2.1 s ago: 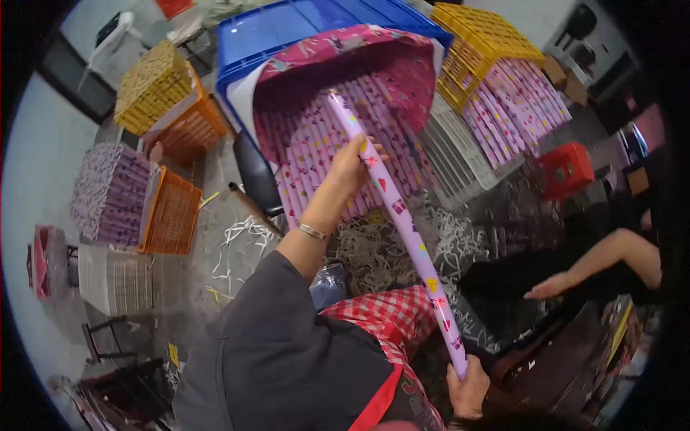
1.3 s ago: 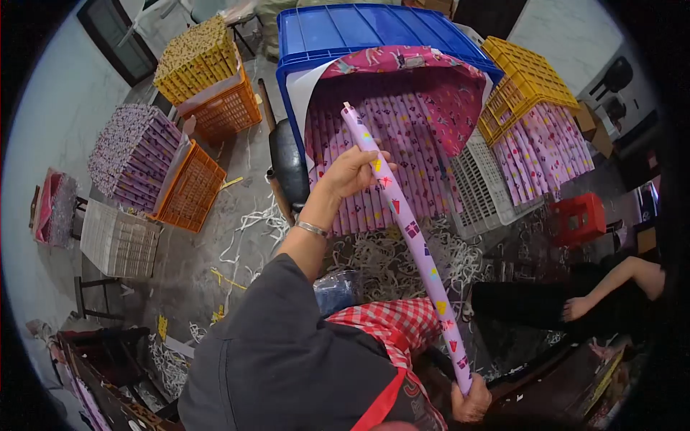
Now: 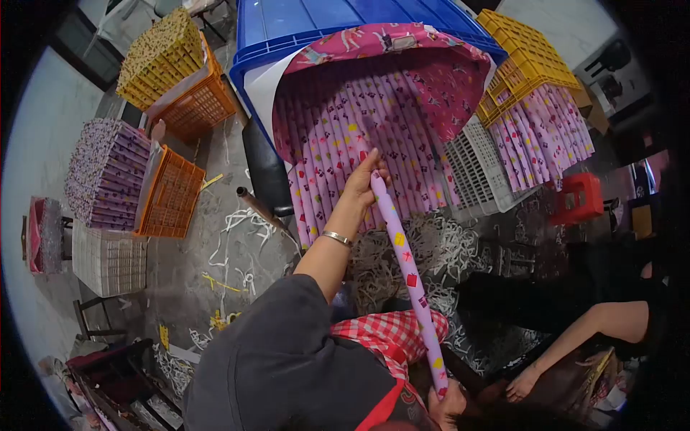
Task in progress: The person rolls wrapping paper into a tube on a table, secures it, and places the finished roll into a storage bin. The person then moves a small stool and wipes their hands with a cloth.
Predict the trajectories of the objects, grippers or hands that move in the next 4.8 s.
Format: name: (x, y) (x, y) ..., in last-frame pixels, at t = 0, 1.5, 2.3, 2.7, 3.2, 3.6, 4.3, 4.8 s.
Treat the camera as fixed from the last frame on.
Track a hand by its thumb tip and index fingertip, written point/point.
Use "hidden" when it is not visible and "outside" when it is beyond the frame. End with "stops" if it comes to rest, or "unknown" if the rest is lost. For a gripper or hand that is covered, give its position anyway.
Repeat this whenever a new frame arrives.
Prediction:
lilac patterned wrapping paper roll: (400, 242) (446, 165) (437, 139) (442, 143) (435, 144) (437, 144) hidden hidden
left hand: (374, 147)/(378, 160) (458, 197)/(451, 193) (452, 162)/(430, 148) (453, 163)/(449, 142) (443, 161)/(440, 155) (461, 214)/(459, 203) (442, 259)/(445, 249) (440, 332)/(440, 323)
right hand: (429, 389)/(445, 381) (426, 387)/(444, 379) (433, 379)/(447, 374) (423, 390)/(433, 386) (420, 392)/(430, 389) (418, 391)/(425, 385) (358, 424)/(369, 421) (366, 428)/(373, 427)

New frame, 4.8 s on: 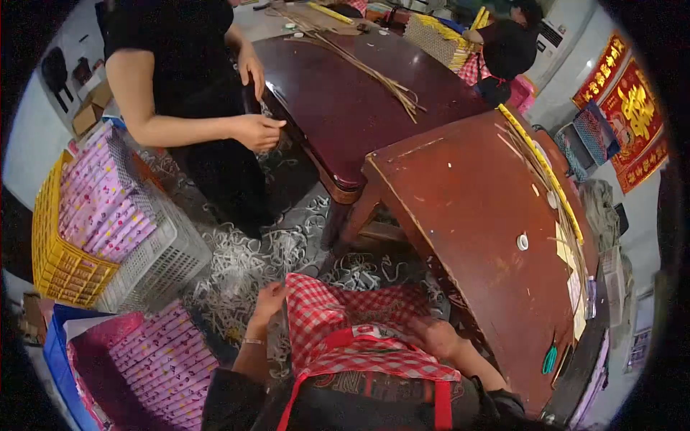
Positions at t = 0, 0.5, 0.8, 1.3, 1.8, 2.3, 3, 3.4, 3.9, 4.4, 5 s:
left hand: (290, 288)/(283, 288) (311, 314)/(324, 310) (324, 321)/(328, 317) (339, 322)/(340, 315) (373, 407)/(393, 410) (367, 395)/(395, 394) (397, 351)/(401, 362) (396, 342)/(395, 339) (340, 308)/(344, 307) (344, 255)/(348, 258) (358, 245)/(346, 252)
right hand: (411, 340)/(412, 327) (415, 346)/(411, 338) (439, 341)/(438, 330) (448, 350)/(448, 338) (430, 390)/(432, 373) (431, 374)/(425, 368) (424, 365)/(417, 356) (420, 344)/(412, 334) (426, 338)/(414, 330) (398, 344)/(399, 328) (372, 250)/(364, 247)

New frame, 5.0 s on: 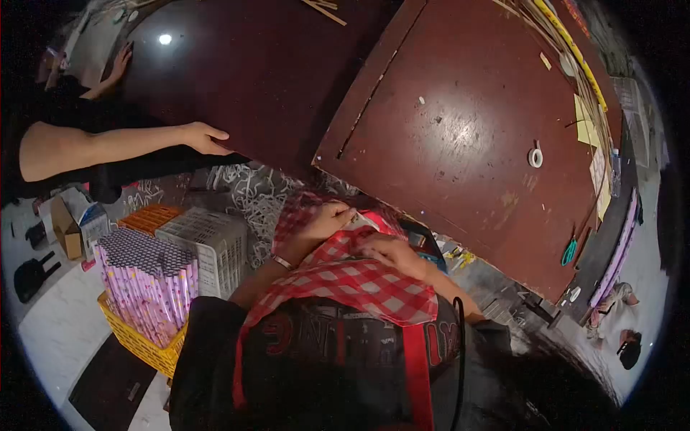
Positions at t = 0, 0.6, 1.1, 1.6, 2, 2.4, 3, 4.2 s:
pale pink cloth: hidden hidden hidden hidden hidden hidden (436, 334) (403, 347)
left hand: (355, 214)/(348, 222) (270, 260)/(275, 252) (281, 261)/(279, 261) (323, 294)/(314, 291) (344, 309)/(336, 303) (339, 307)/(331, 301) (438, 329)/(435, 327) (409, 338)/(401, 339)
right hand: (368, 252)/(360, 243) (289, 263)/(291, 256) (289, 276)/(291, 270) (324, 312)/(326, 305) (354, 335)/(353, 330) (388, 330)/(386, 330) (417, 339)/(418, 337) (408, 348)/(420, 343)

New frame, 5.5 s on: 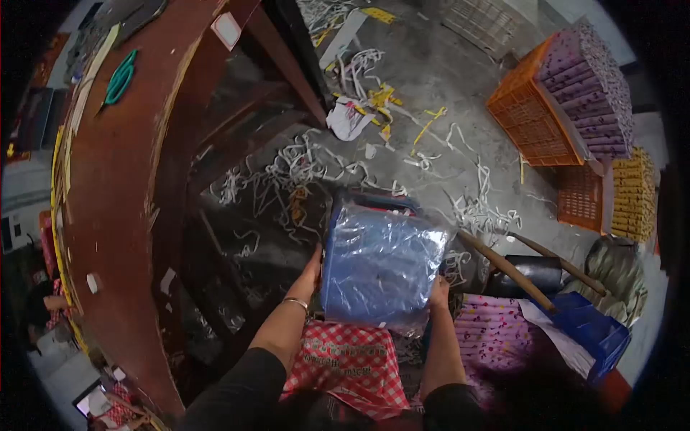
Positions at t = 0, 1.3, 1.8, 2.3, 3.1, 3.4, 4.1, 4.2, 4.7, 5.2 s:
plastic-wrapped blue stool stack: (379, 262) (504, 52) (494, 15) (499, 20) (452, 202) (446, 244) (353, 242) (357, 249) (324, 389) (315, 396)
pale pink cloth: (441, 281) hidden hidden hidden hidden hidden hidden (265, 96) (195, 184) (147, 246)
left hand: (320, 238)/(340, 253) (434, 4)/(445, 23) outside/(456, 1) outside/(460, 11) (457, 347)/(454, 294) (482, 351)/(471, 309) (430, 430)/(393, 365) (433, 397)/(410, 345) outside/(368, 400) outside/(346, 405)
right hand: (434, 269)/(425, 277) (556, 123)/(546, 128) (543, 52)/(536, 57) (545, 40)/(541, 37) (436, 86)/(426, 101) (391, 140)/(408, 150) (266, 120)/(290, 118) (268, 117)/(282, 108) (205, 204)/(196, 180) (153, 261)/(146, 246)

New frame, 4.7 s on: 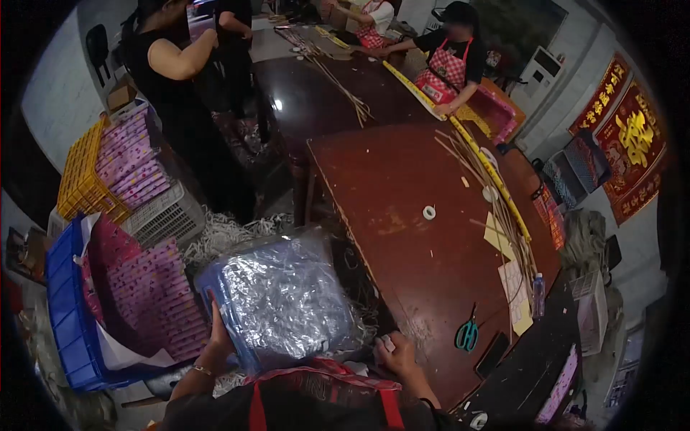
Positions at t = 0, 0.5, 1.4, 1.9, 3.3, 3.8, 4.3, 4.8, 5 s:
plastic-wrapped blue stool stack: (278, 302) (260, 257) (258, 243) (245, 225) (255, 250) (259, 251) (254, 246) (245, 260) (247, 263)
pale pink cloth: (386, 345) (394, 303) (398, 306) (397, 305) (397, 305) (397, 304) (398, 310) stops
left hand: (212, 299)/(246, 298) (206, 254)/(234, 252) (209, 240)/(226, 239) (196, 223)/(215, 223) (217, 242)/(238, 241) (228, 241)/(249, 242) (218, 240)/(238, 242) (211, 254)/(228, 253) (213, 258)/(226, 261)
right hand: (378, 342)/(387, 345) (388, 297)/(395, 301) (391, 300)/(398, 305) (391, 297)/(397, 302) (391, 298)/(399, 303) (392, 299)/(399, 305) (391, 303)/(398, 304) (394, 300)/(400, 304) (397, 299)/(402, 304)

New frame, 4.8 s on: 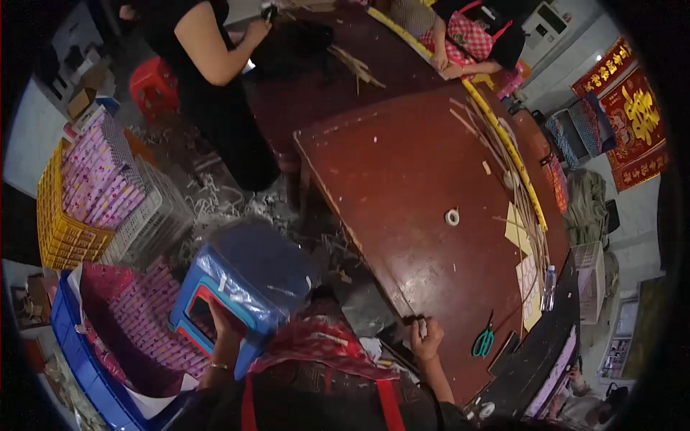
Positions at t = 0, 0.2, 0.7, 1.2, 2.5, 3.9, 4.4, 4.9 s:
plastic-wrapped blue stool stack: (246, 289) (248, 286) (244, 287) (240, 295) (252, 287) (248, 295) (246, 299) (248, 309)
pale pink cloth: (419, 330) (422, 329) (421, 331) (420, 329) (383, 279) (391, 285) stops
left hand: (207, 294)/(225, 283) (210, 292)/(225, 288) (210, 296)/(226, 290) (208, 303)/(224, 294) (228, 284)/(248, 282) (215, 304)/(229, 302) (212, 306)/(227, 303) (216, 316)/(231, 314)
right hand: (414, 322)/(421, 325) (418, 320)/(423, 325) (415, 322)/(423, 325) (414, 323)/(420, 325) (376, 279)/(383, 275) (385, 278)/(391, 276) stops

